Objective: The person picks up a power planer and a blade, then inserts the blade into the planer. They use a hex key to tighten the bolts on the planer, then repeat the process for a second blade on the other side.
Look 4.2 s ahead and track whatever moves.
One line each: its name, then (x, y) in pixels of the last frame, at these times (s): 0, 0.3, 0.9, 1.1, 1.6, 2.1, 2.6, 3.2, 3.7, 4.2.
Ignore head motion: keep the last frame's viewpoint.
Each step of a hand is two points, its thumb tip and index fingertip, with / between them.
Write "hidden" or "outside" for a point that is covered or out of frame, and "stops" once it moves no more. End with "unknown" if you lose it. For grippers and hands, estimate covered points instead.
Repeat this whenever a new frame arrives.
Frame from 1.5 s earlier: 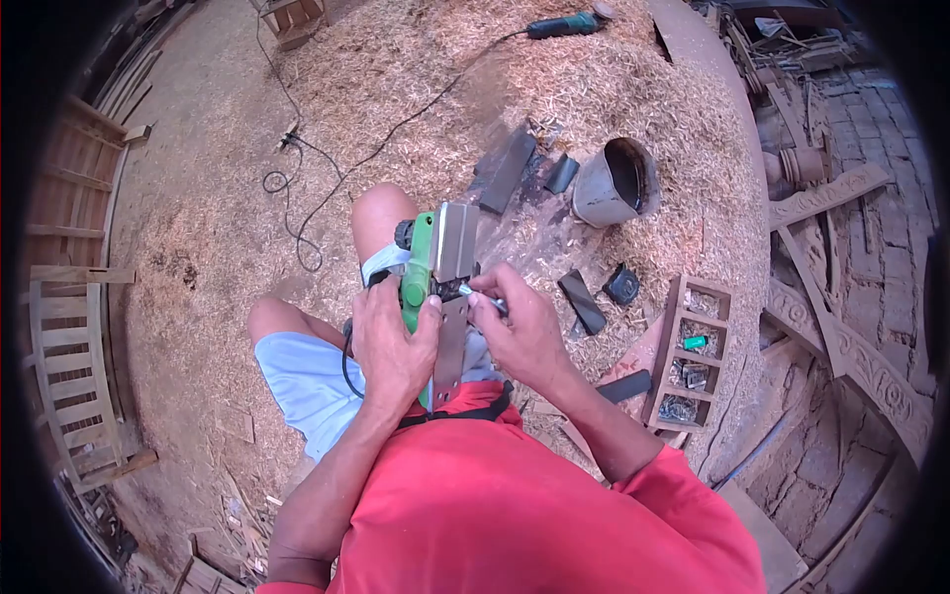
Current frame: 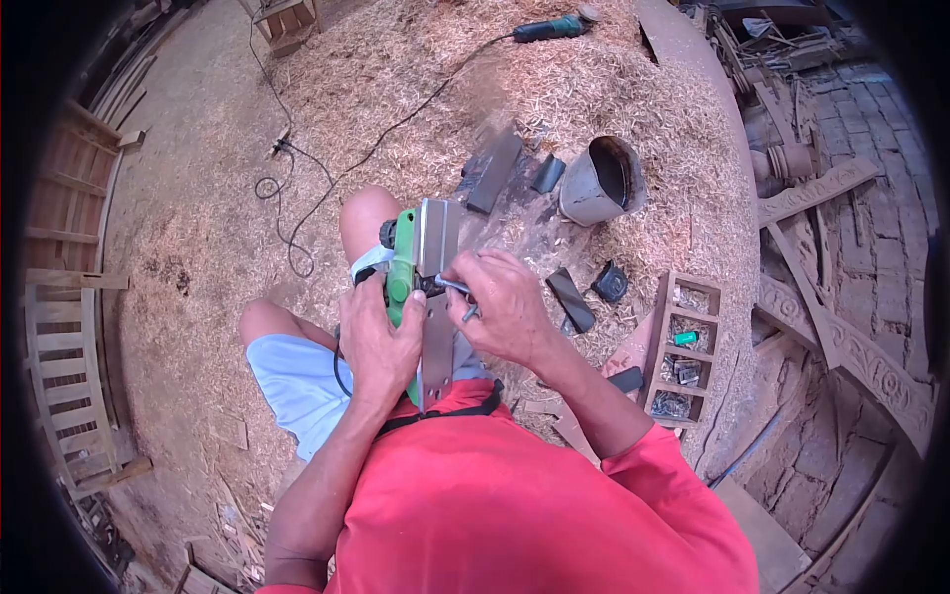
metal T-handle hex key: (460, 291) (462, 324) (448, 292) (450, 294) (461, 296) (453, 292) (455, 288) (472, 283) stops
right hand: (457, 293)/(457, 280) (449, 303)/(445, 291) (430, 284)/(430, 267) (432, 279)/(431, 262) (440, 274)/(447, 263) (447, 290)/(447, 277) (434, 265)/(439, 259) (463, 283)/(465, 270) (459, 283)/(455, 272) (450, 260)/(455, 254)

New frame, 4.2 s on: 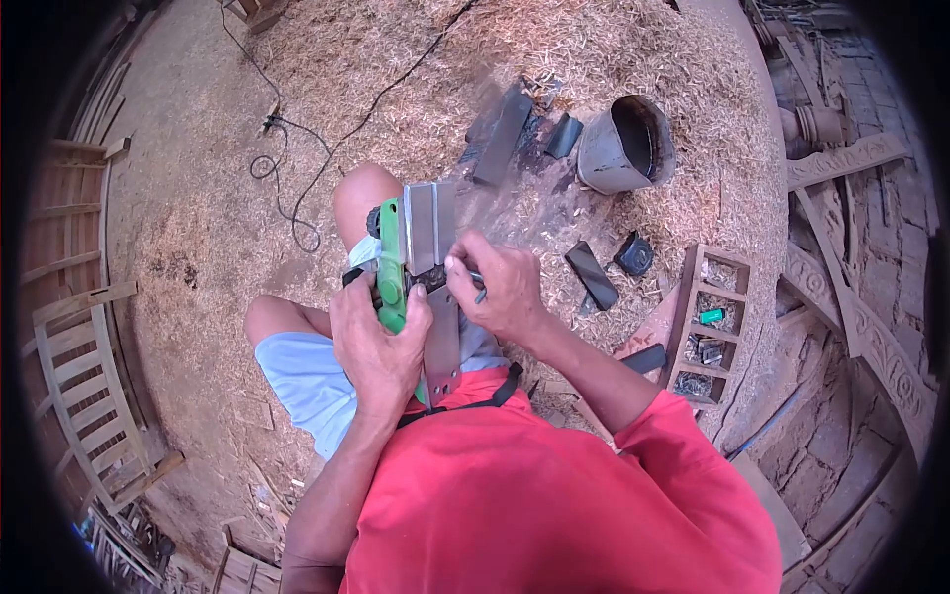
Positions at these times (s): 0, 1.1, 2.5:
right hand: (454, 263)/(460, 256) (462, 290)/(469, 276) (450, 317)/(449, 302)

